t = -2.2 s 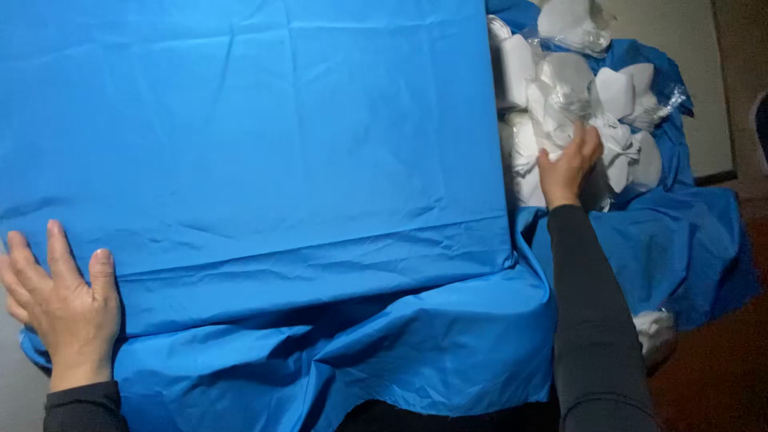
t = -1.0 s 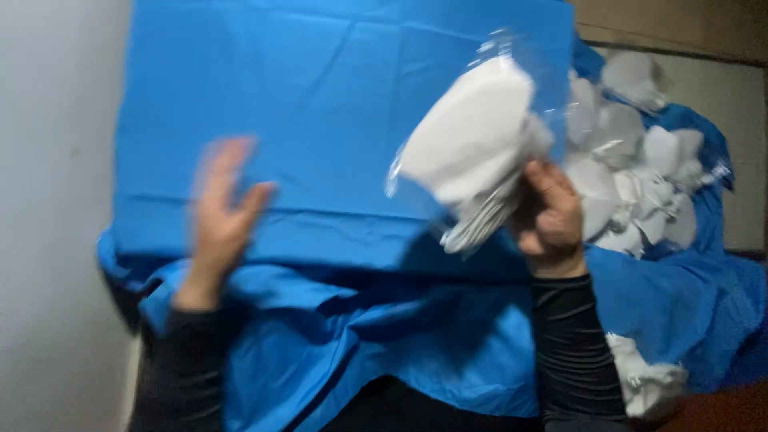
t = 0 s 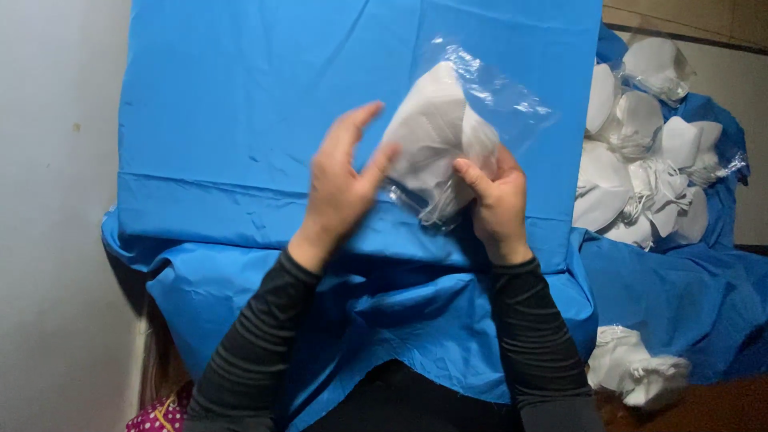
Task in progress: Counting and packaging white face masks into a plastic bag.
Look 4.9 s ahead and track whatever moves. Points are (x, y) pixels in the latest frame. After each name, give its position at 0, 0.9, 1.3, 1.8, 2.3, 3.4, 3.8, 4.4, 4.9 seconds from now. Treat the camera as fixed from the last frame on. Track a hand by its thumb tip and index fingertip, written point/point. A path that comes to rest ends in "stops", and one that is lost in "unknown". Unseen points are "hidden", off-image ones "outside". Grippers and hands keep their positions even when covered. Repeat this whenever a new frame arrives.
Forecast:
clear plastic bag: (462, 132) (181, 67) (188, 95) (182, 83) stops
stack of white face masks: (438, 138) (438, 147) (536, 92) (545, 84) stops
left hand: (396, 147)/(380, 104) (213, 38)/(262, 21) (165, 59)/outside (360, 148)/(361, 127) (362, 149)/(366, 134) (362, 153)/(338, 97) (349, 142)/(356, 133) stops
right hand: (454, 157)/(471, 133) (453, 164)/(476, 123) (549, 107)/(598, 65) (553, 107)/(603, 72) (566, 111)/(605, 71) (441, 155)/(456, 108) (437, 151)/(434, 133) (569, 107)/(620, 77) (567, 107)/(603, 80)

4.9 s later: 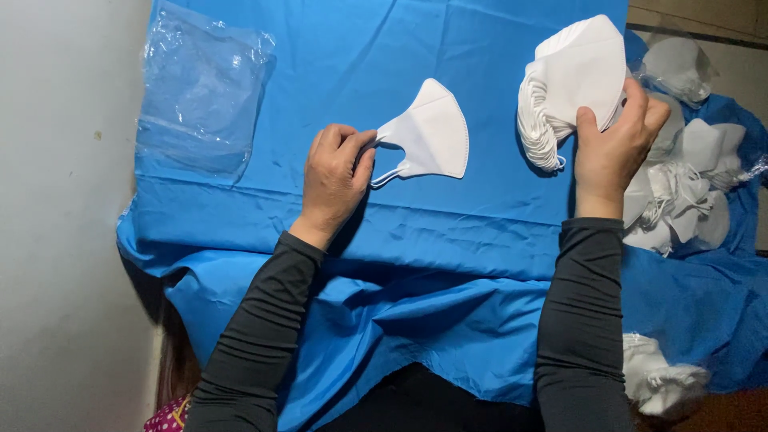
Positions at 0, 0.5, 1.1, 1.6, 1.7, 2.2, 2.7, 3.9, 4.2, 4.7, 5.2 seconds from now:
stack of white face masks: (574, 84) (575, 83) (576, 81) (563, 99) (563, 99) (563, 99) (563, 99) (571, 88) stops
white face mask: hidden hidden (584, 71) (599, 63) (581, 68) (436, 123) (432, 130) stops
left hand: (370, 148)/(373, 134) (369, 148)/(373, 134) (369, 148)/(373, 134) (372, 147)/(374, 132) (379, 147)/(372, 123) (370, 144)/(364, 110) (369, 152)/(380, 132) (365, 146)/(369, 127) stops
right hand: (590, 111)/(629, 83) (591, 115)/(630, 75) (591, 115)/(638, 64) (624, 101)/(616, 97) (603, 114)/(592, 117) (468, 150)/(488, 109) (466, 153)/(472, 118) (594, 114)/(651, 89) (586, 116)/(629, 86) (592, 116)/(625, 90) (612, 115)/(629, 78)

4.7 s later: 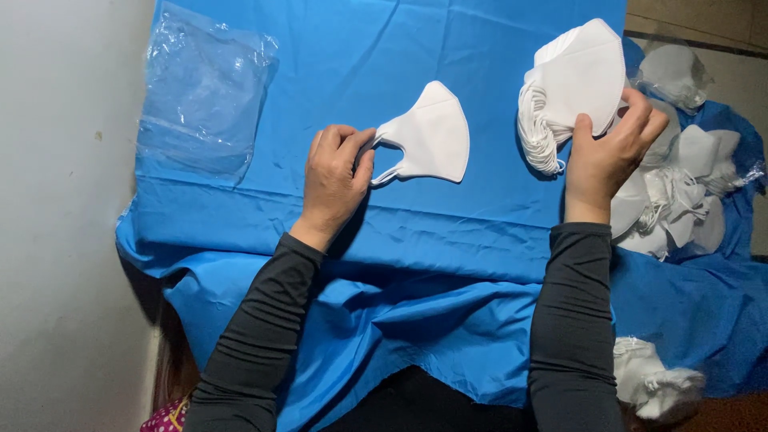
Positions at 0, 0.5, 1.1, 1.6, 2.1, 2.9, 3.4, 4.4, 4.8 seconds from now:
white face mask: hidden (584, 77) (541, 83) (433, 128) (429, 135) stops
left hand: (367, 150)/(372, 131) (368, 150)/(372, 133) (383, 158)/(363, 103) (368, 144)/(366, 117) (368, 150)/(371, 136) stops
right hand: (590, 120)/(623, 95) (610, 120)/(626, 84) (555, 136)/(560, 128) (466, 161)/(477, 126) (460, 164)/(457, 138) (595, 115)/(646, 87) (593, 121)/(620, 97) (597, 120)/(630, 82) (602, 122)/(621, 83)

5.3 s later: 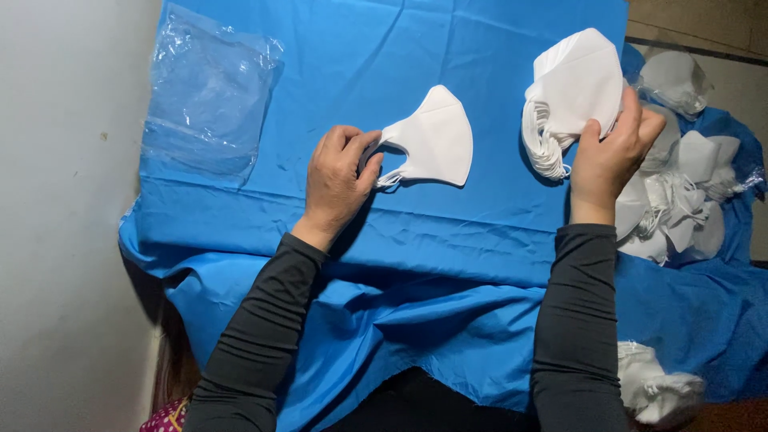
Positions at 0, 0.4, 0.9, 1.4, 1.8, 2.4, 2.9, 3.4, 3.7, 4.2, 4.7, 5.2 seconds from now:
white face mask: (436, 140) (436, 140) (435, 140) (436, 139) (427, 115) hidden hidden hidden hidden hidden hidden hidden
white face mask: hidden hidden (579, 85) (581, 89) (460, 132) (435, 140) stops
left hand: (377, 153)/(376, 134) (377, 154)/(376, 134) (378, 153)/(377, 134) (379, 151)/(377, 133) (402, 183)/(377, 108) (374, 159)/(377, 135) (378, 150)/(373, 126) stops
right hand: (603, 127)/(628, 88) (601, 129)/(625, 88) (612, 122)/(627, 82) (622, 118)/(623, 114) (488, 171)/(497, 143) (467, 169)/(462, 131) (598, 124)/(604, 103) (586, 123)/(622, 97) (587, 124)/(621, 100) (591, 127)/(628, 84) (623, 120)/(628, 112) (613, 122)/(616, 108)

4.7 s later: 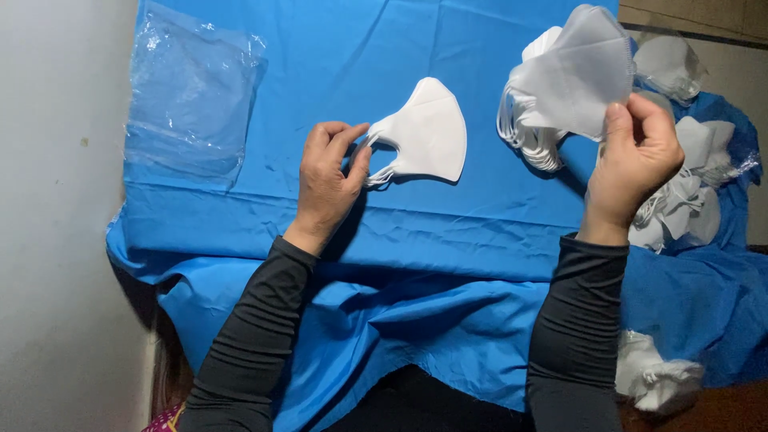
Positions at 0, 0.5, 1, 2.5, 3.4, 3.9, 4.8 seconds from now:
white face mask: (578, 76) (569, 85) (544, 111) (426, 135) stops
left hand: (365, 148)/(365, 125) (365, 147)/(365, 125) (380, 171)/(364, 105) (368, 147)/(362, 122) stops
right hand: (615, 109)/(620, 100) (605, 110)/(608, 96) (585, 145)/(590, 142) (569, 115)/(571, 94) (587, 119)/(610, 87) (587, 119)/(608, 94) (606, 119)/(608, 110)

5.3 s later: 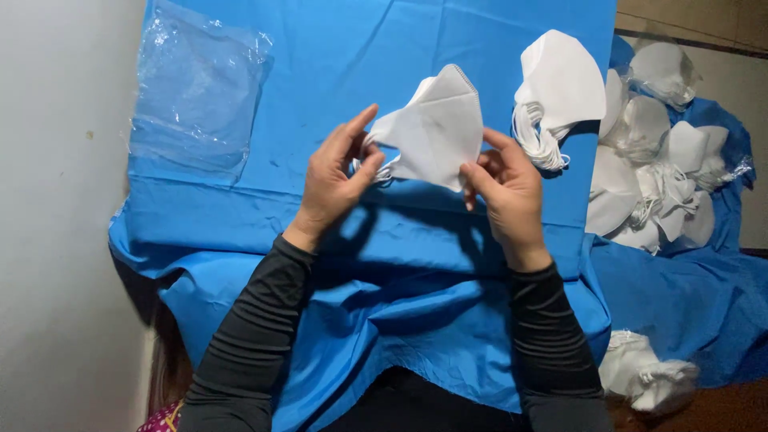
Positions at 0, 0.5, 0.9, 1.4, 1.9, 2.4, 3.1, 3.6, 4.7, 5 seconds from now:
white face mask: (437, 132) (430, 131) (429, 132) (431, 134) (430, 131) (431, 131) (418, 97) hidden hidden hidden
white face mask: hidden hidden hidden hidden hidden (566, 76) (447, 120) (429, 128) stops
left hand: (381, 152)/(371, 104) (367, 142)/(372, 120) (369, 149)/(372, 128) (370, 146)/(368, 125) (370, 145)/(369, 124) (371, 144)/(369, 123) (395, 180)/(367, 101) (370, 142)/(372, 118) (369, 142)/(366, 119) (370, 144)/(367, 121)
right hand: (463, 165)/(476, 129) (462, 155)/(473, 121) (456, 155)/(451, 135) (590, 115)/(592, 99) (577, 108)/(619, 72) (585, 110)/(606, 79) (489, 144)/(497, 131) (469, 146)/(474, 117) (582, 106)/(619, 76) (573, 107)/(609, 73)

